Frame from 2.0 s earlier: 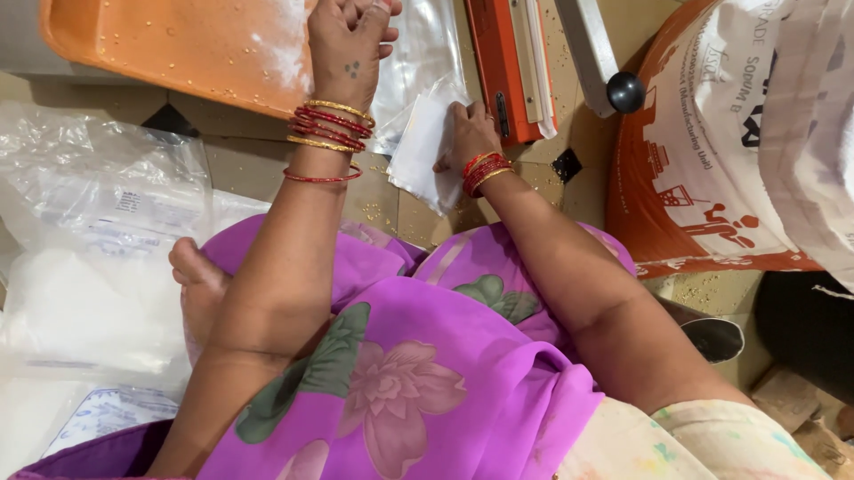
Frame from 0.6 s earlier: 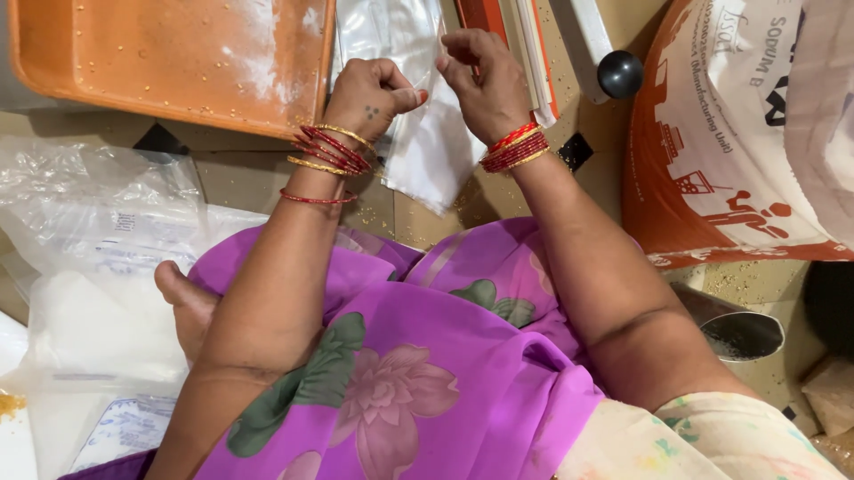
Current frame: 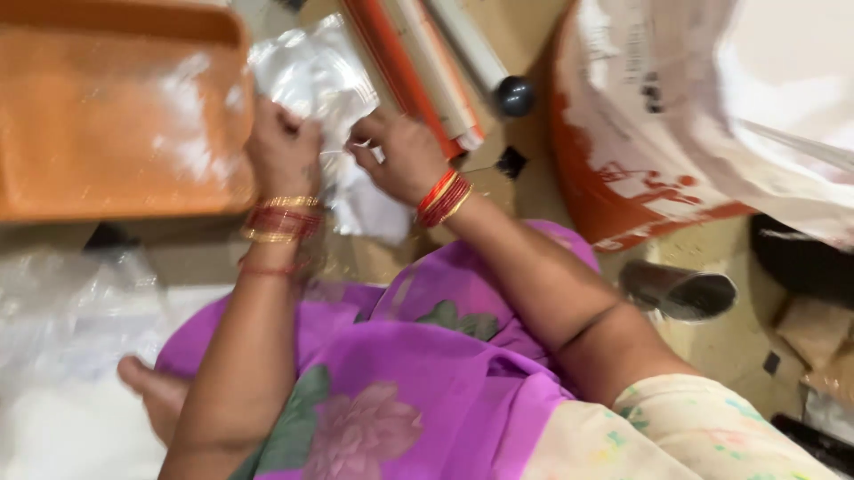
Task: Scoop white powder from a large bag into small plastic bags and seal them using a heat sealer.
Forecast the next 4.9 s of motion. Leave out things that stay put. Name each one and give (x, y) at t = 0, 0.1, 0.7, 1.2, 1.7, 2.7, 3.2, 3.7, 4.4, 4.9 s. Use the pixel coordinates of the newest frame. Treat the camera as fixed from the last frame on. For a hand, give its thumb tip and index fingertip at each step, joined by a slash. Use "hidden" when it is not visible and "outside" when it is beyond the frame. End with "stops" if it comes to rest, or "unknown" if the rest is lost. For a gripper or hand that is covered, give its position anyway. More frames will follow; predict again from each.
small clear plastic bag: (336, 157) (336, 142) (336, 156) (329, 167) (337, 138) hidden hidden hidden (612, 10) outside
long metal spoon: (794, 144) (794, 144) (684, 123) (726, 65) (642, 84) (780, 119) (739, 64) (720, 53) (695, 40) (812, 44)
left hand: (311, 117)/(293, 120) (316, 124)/(307, 116) (342, 133)/(335, 130) (341, 151)/(338, 143) (358, 157)/(358, 110) (629, 51)/(631, 47) (654, 66)/(663, 45) outside outside (644, 17)/outside
right hand: (359, 148)/(366, 142) (388, 135)/(395, 114) (707, 147)/(714, 136) (756, 93)/(757, 100) (649, 98)/(651, 102) (834, 156)/(834, 141) (771, 84)/(773, 81) unknown

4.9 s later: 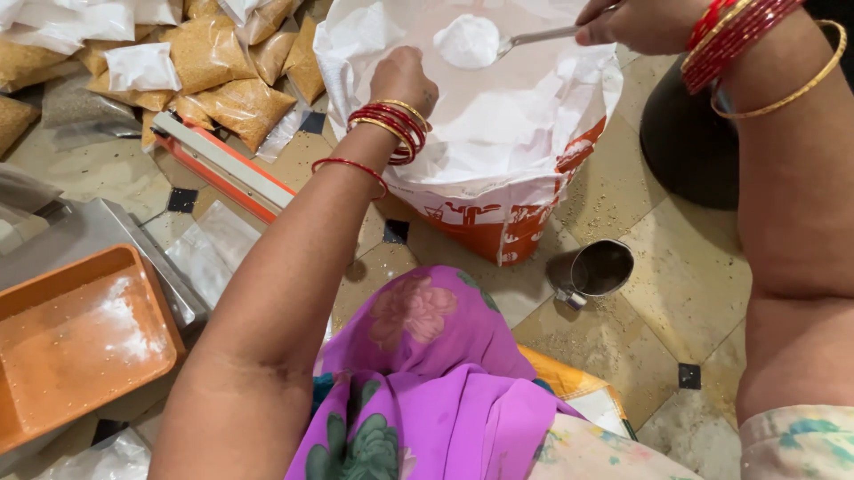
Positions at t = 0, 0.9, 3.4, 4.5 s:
small clear plastic bag: (423, 65) (429, 37) (185, 290) (185, 290)
long metal spoon: (520, 40) (503, 15) hidden (150, 256)
left hand: (420, 85)/(416, 69) (416, 65)/(410, 26) (378, 322)/(372, 305) (389, 324)/(382, 330)
right hand: (582, 30)/(584, 21) (544, 25)/(546, 28) unknown

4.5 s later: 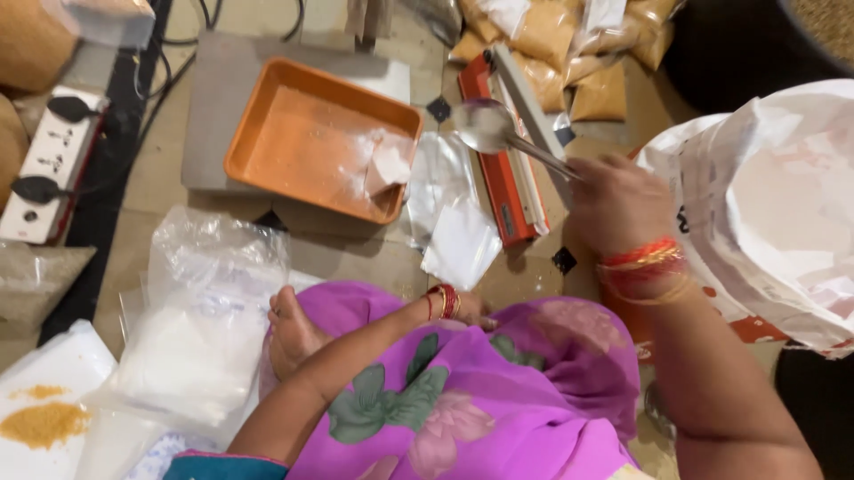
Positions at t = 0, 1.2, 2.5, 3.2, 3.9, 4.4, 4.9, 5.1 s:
long metal spoon: (520, 144) (742, 207) (748, 191) (793, 216) (441, 170) (543, 157) (707, 200) (754, 213)
left hand: (496, 328)/(476, 326) (496, 328)/(488, 314) (479, 321)/(456, 324) (491, 330)/(467, 334) (497, 341)/(471, 342) (499, 337)/(504, 323) (491, 331)/(490, 324) (482, 334)/(481, 328)
right hand: (580, 180)/(574, 162) (770, 217)/(781, 219) (755, 212)/(757, 214) (832, 255)/(840, 247) (472, 191)/(473, 190) (589, 191)/(595, 175) unknown

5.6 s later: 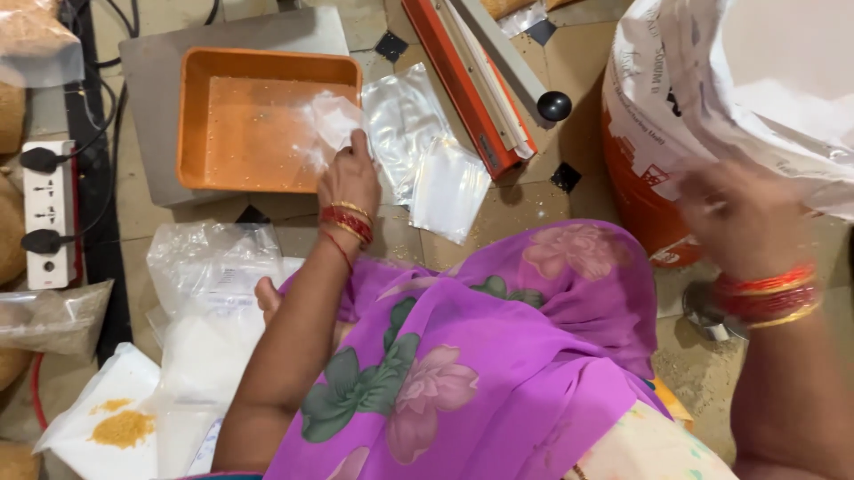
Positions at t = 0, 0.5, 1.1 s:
small clear plastic bag: (338, 123) (342, 116) (438, 169)
left hand: (378, 163)/(364, 146) (334, 136)/(331, 134) (410, 175)/(412, 179)
right hand: (693, 179)/(696, 172) (559, 225)/(559, 199) (471, 178)/(464, 180)

